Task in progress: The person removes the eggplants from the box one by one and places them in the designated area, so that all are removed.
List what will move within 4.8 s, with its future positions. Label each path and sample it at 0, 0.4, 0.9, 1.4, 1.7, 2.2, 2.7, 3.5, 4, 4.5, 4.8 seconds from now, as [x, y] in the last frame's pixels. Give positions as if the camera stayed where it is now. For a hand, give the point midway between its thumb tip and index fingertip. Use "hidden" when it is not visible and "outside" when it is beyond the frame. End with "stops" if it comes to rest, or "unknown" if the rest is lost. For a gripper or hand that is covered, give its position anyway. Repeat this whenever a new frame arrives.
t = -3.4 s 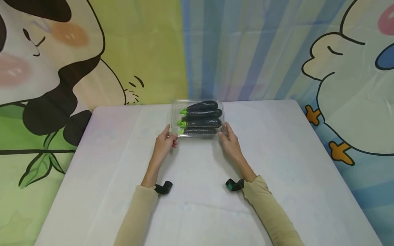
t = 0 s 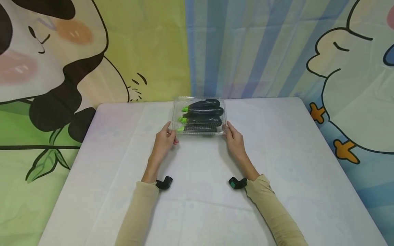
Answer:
left hand: [170, 126] [170, 126] [171, 125] [171, 121] [172, 120] [175, 120] [178, 118] stops
right hand: [226, 124] [227, 124] [226, 123] [225, 120] [223, 117] [222, 117] [223, 116] [218, 110] [202, 120] [195, 122] [196, 121]

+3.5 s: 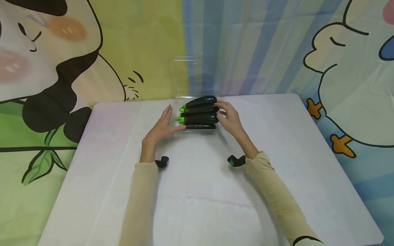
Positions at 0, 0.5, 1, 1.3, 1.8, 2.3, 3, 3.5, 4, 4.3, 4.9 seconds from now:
dark eggplant with green stem: [200, 119] [200, 120] [200, 120] [200, 119] [200, 113] [211, 109] [225, 104] [229, 104] stops
right hand: [216, 108] [200, 117] [194, 120] [194, 119] [201, 113] [210, 109] [224, 104] [230, 104] stops

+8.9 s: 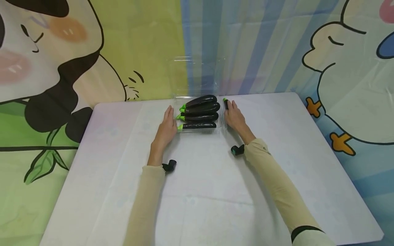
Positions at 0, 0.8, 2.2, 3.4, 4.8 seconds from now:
dark eggplant with green stem: [202, 108] [202, 108] [200, 110] [201, 110] [219, 99]
right hand: [227, 104] [195, 105] [191, 111] [194, 111] [215, 99]

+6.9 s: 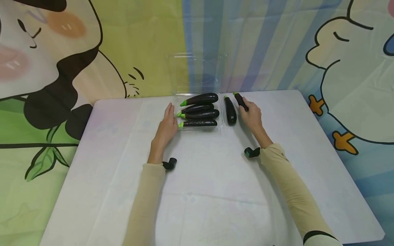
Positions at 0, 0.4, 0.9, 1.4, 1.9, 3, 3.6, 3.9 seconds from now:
right hand: [241, 101] [241, 99] [241, 100] [241, 101] [237, 97] [196, 97] stops

